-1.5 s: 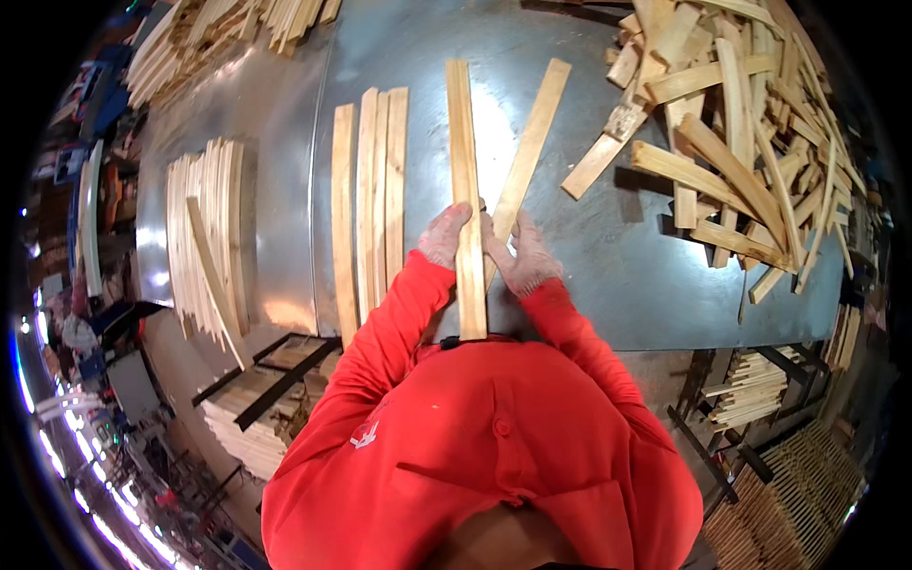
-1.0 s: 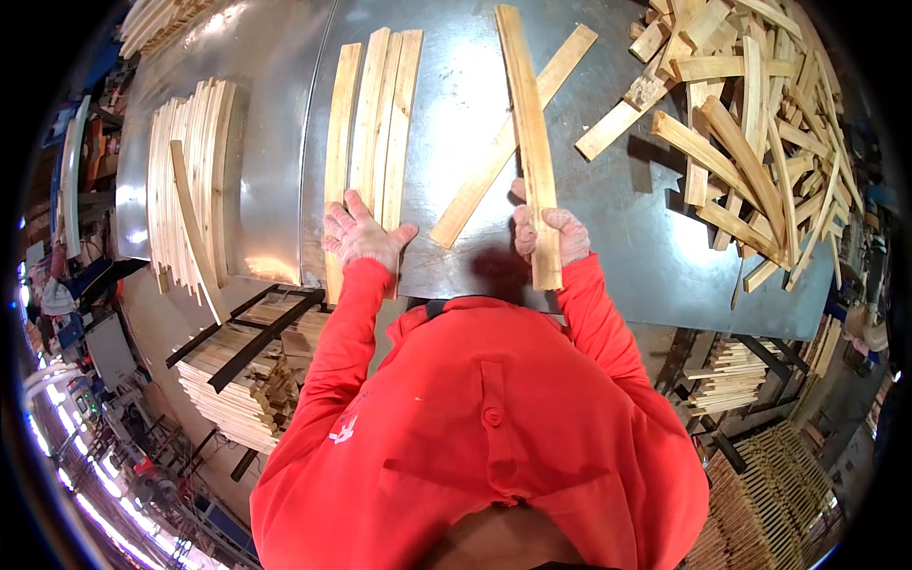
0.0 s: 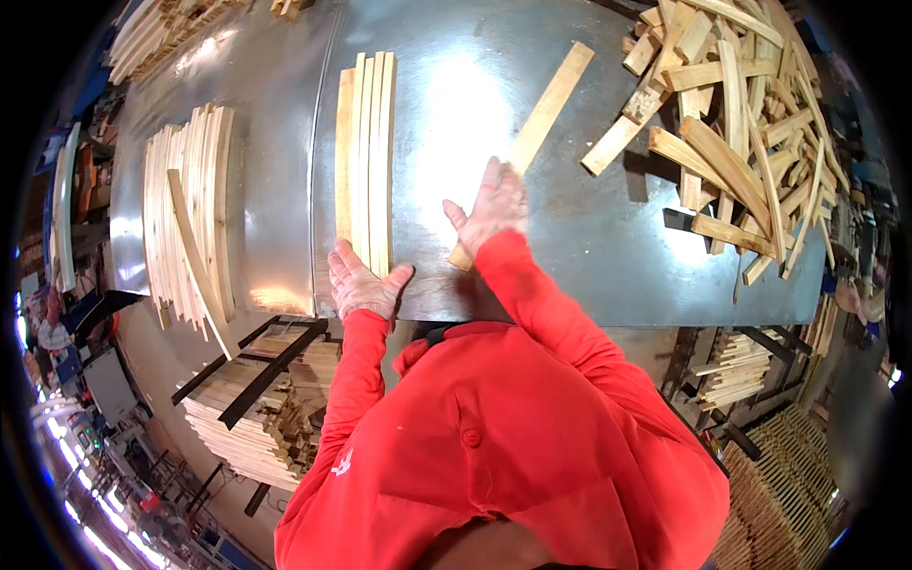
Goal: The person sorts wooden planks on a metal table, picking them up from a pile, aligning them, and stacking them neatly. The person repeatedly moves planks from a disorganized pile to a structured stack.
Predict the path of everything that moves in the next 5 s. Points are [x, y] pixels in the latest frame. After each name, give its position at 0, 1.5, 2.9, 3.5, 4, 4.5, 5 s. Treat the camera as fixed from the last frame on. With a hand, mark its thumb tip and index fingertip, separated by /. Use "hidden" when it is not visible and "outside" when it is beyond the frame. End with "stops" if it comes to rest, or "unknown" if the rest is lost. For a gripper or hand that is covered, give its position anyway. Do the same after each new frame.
light wooden plank: [527, 147] [386, 206] [495, 197] [470, 114] outside hidden hidden
curved wooden plank: hidden hidden [743, 126] [553, 154] [550, 140] [517, 158] [473, 177]
curved wooden plank: hidden hidden [760, 100] [596, 176] [599, 168] [591, 139] [486, 179]
left hand: [398, 264]/[336, 241] [424, 40]/[422, 36] [489, 156]/[480, 151] [497, 225]/[493, 216] outside/[339, 11] [523, 181]/[554, 185] [510, 234]/[504, 223]
right hand: [453, 210]/[492, 161] [731, 221]/[759, 203] [789, 128]/[750, 77] [592, 237]/[571, 226] [595, 217]/[570, 207] [581, 174]/[573, 175] [707, 269]/[708, 248]

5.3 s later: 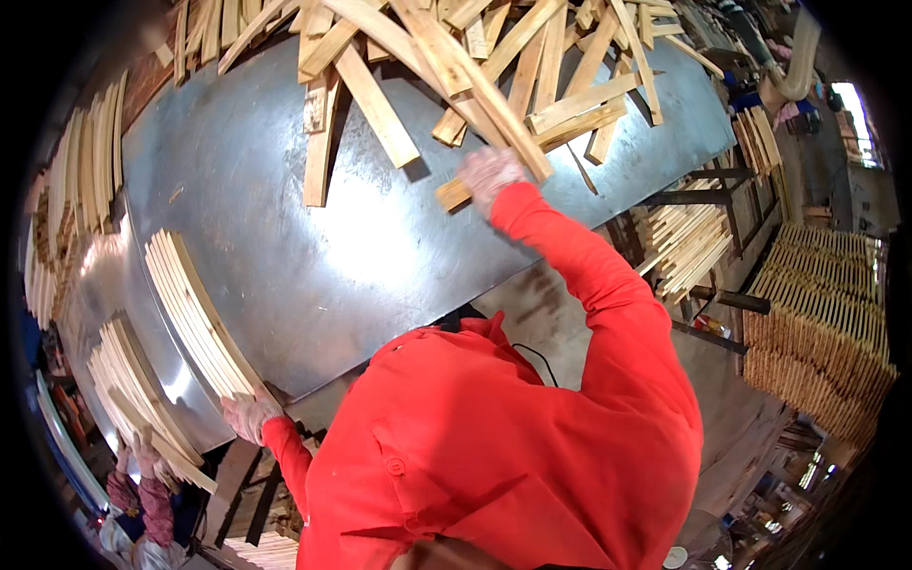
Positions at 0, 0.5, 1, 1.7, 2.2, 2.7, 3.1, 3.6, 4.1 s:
row of curved wooden planks: [191, 321] [203, 340] [203, 340] [203, 340] [203, 340] [203, 340] [203, 340] [205, 352] [196, 350]
tan wooden plank: [534, 148] [225, 241] [188, 53] hidden hidden hidden hidden hidden hidden
knotty wooden plank: hidden hidden [404, 44] [429, 14] [293, 157] [234, 276] [259, 260] [226, 334] [226, 334]
light wooden plank: hidden hidden [354, 29] [354, 29] [416, 39] [311, 128] [296, 224] [258, 305] [244, 316]
left hand: [251, 388]/[225, 390] [298, 242]/[303, 224] [267, 272]/[261, 260] [326, 206]/[328, 191] [325, 307]/[343, 290] [302, 343]/[293, 339] [316, 335]/[319, 322] [234, 419]/[224, 431] [276, 306]/[257, 292]
right hand: [479, 179]/[476, 175] [345, 239]/[333, 171] [230, 76]/[238, 67] [434, 68]/[432, 84] [448, 113]/[466, 71] [328, 180]/[321, 165] [282, 225]/[287, 246] [247, 353]/[254, 297] [429, 169]/[443, 131]

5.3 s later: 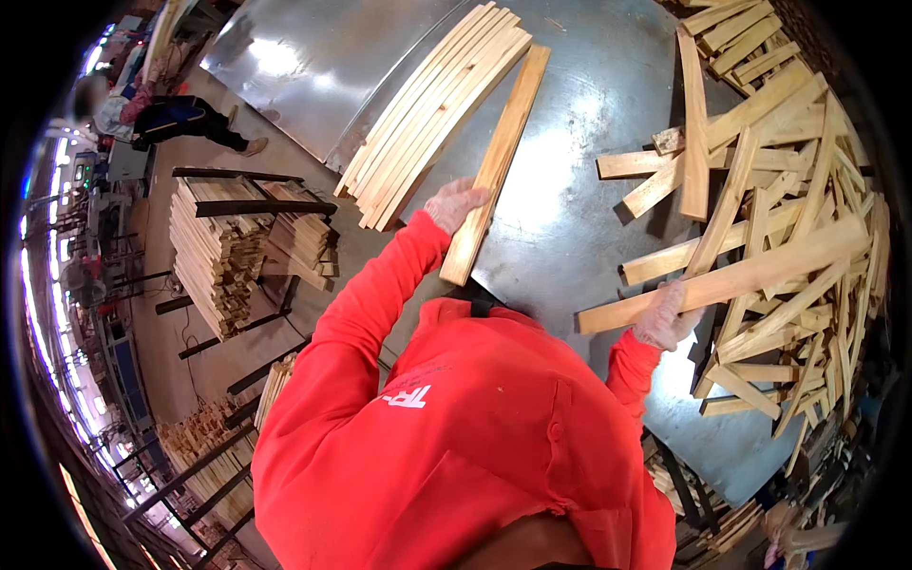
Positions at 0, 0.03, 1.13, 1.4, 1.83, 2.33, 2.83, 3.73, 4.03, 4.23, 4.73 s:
light wooden plank: [496, 160] [499, 154] [461, 125] stops
curved tan wooden plank: [727, 281] [735, 272] [476, 85] [474, 120] [453, 91] [349, 130] [255, 223] [205, 196] [204, 194] [203, 196] [205, 181]
light wooden plank: [695, 125] [695, 125] [695, 125] [695, 125] [683, 104] [576, 147] [476, 137] hidden hidden hidden hidden
light wooden plank: hidden hidden hidden [696, 159] [714, 148] [508, 146] stops
left hand: [483, 190]/[485, 188] [483, 187]/[482, 182] [456, 118]/[423, 55] [425, 72]/[464, 20] [379, 159]/[385, 155] [341, 151]/[351, 152] [260, 240]/[264, 238] [206, 202]/[208, 213] [212, 196]/[210, 210] [210, 202]/[211, 211] [208, 198]/[204, 204]
right hand: [674, 280]/[689, 272] [674, 275]/[687, 265] [506, 219]/[515, 196] [584, 252]/[589, 217] [642, 184]/[693, 168] [565, 252]/[556, 233] [405, 237]/[459, 212] [505, 187]/[537, 200] [485, 172]/[528, 167] [478, 156]/[515, 133] [463, 160]/[499, 137]

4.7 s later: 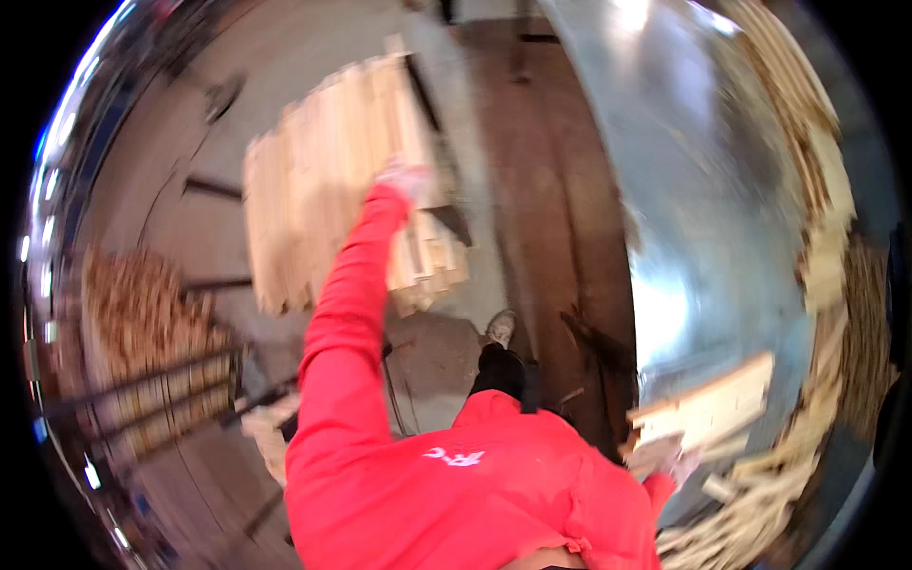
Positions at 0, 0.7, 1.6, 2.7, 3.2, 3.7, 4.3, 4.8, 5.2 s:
row of curved wooden planks: [701, 399] [701, 399] [717, 377] [796, 350] hidden hidden hidden hidden hidden
light wooden plank: [708, 453] [699, 439] [716, 417] hidden hidden hidden hidden hidden hidden
curved knotty wooden plank: hidden hidden hidden [719, 411] [719, 411] [719, 411] [705, 400] [713, 363] [707, 348]
light wooden plank: hidden [739, 474] [739, 474] [739, 474] [742, 474] [736, 440] [703, 409] [714, 372] [706, 358]
curved wooden plank: hidden hidden hidden hidden [714, 534] [728, 499] [702, 440] [705, 368] [698, 356]
curved wooden plank: hidden hidden hidden hidden hidden [722, 508] [704, 489] [715, 465] [702, 399]
left hand: [401, 170]/[377, 160] [657, 474]/[681, 456] [642, 442]/[674, 416] [676, 471]/[698, 455] [703, 468]/[717, 452] [685, 461]/[684, 438] [669, 436]/[664, 424] [651, 413]/[655, 388] [638, 414]/[660, 370]
right hand: [683, 430]/[705, 430] [683, 434]/[694, 439] [700, 434]/[707, 424] [710, 517]/[714, 533] [690, 536]/[702, 546] [693, 525]/[701, 522] [681, 453]/[682, 442] [700, 474]/[707, 472] [718, 401]/[710, 394]

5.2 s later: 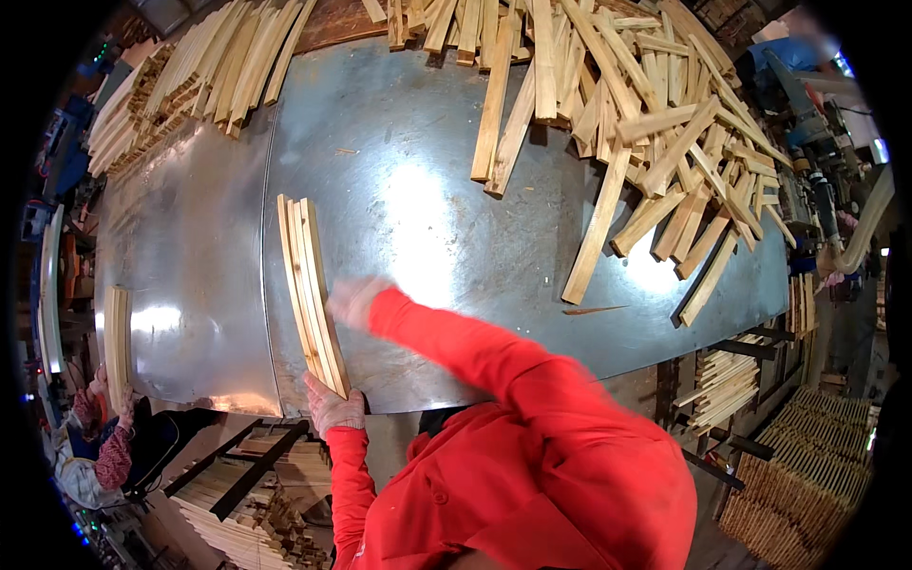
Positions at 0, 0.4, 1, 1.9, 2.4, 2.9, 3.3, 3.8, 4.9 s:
curved knotty wooden plank: [295, 296] [307, 325] stops
light wooden plank: [305, 296] [317, 326] stops
curved wooden plank: [314, 296] [324, 326] stops
light wooden plank: [493, 97] [493, 97] [498, 137] [411, 264] [355, 294] [323, 454] [235, 566] [212, 509] hidden
wooden plank with rough end: [514, 125] [514, 125] [535, 102] [460, 244] [465, 226] [465, 226] [465, 226] [465, 226] [384, 258]
curved wooden plank: hidden [547, 67] [516, 139] [450, 247] [438, 255] [415, 311] [452, 205] [443, 255] [458, 238]
left hand: [358, 393]/[303, 376] [395, 311]/[352, 286] [493, 192]/[482, 183] [427, 327]/[434, 313] [403, 370]/[417, 356] [333, 460]/[314, 453] [258, 550]/[261, 557] [224, 501]/[228, 503] [375, 336]/[420, 339]
right hand: [341, 286]/[353, 278] [521, 114]/[552, 109] [507, 173]/[504, 178] [460, 290]/[454, 292] [443, 294]/[444, 265] [408, 326]/[361, 332] [458, 252]/[477, 215] [450, 312]/[461, 280] [473, 299]/[477, 279]

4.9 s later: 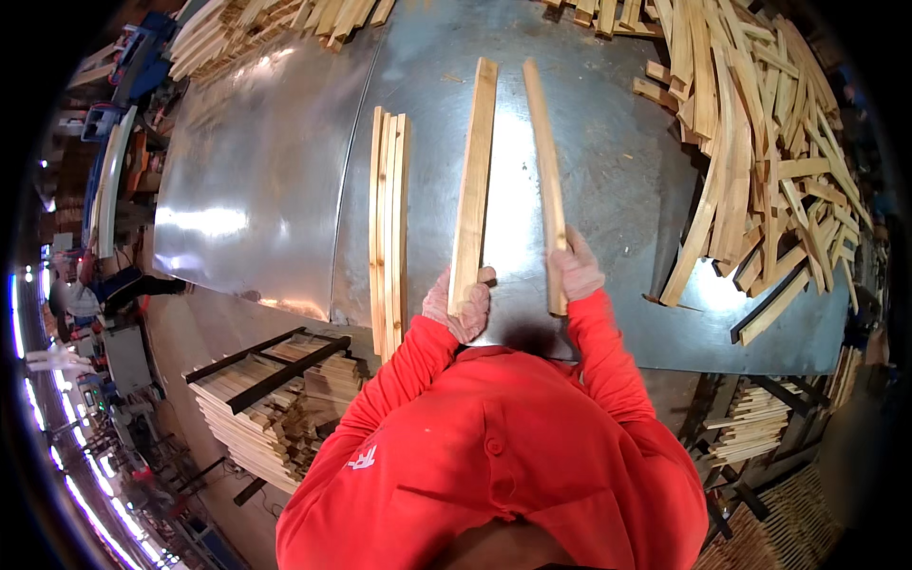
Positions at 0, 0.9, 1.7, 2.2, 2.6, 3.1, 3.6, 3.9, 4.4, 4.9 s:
wooden plank with rough end: [473, 185] [494, 130] outside hidden hidden hidden hidden hidden hidden hidden
curved wooden plank: [550, 185] hidden [542, 159] [419, 212] [409, 188] [402, 226] stops
light wooden plank: hidden hidden hidden hidden hidden [729, 198] [548, 201] [516, 226] [484, 217] [515, 203]
small bunch of wooden planks: hidden hidden hidden hidden hidden hidden [740, 173] [667, 195] [567, 213] [539, 207]
left hand: [447, 259]/[490, 273] [480, 201]/[498, 198] [339, 53]/[326, 67] [416, 245]/[363, 225] [418, 239]/[368, 202] [724, 243]/[714, 240] [530, 201]/[566, 212] [508, 229]/[532, 234] [512, 251]/[491, 235] [520, 235]/[525, 232]
right hand: [552, 248]/[559, 231] [521, 200]/[513, 180] [527, 247]/[531, 228] [413, 322]/[432, 289] [731, 180]/[760, 176] [749, 238]/[774, 222] [743, 207]/[772, 180] [662, 235]/[655, 216] [554, 261]/[575, 233] [533, 260]/[560, 215]

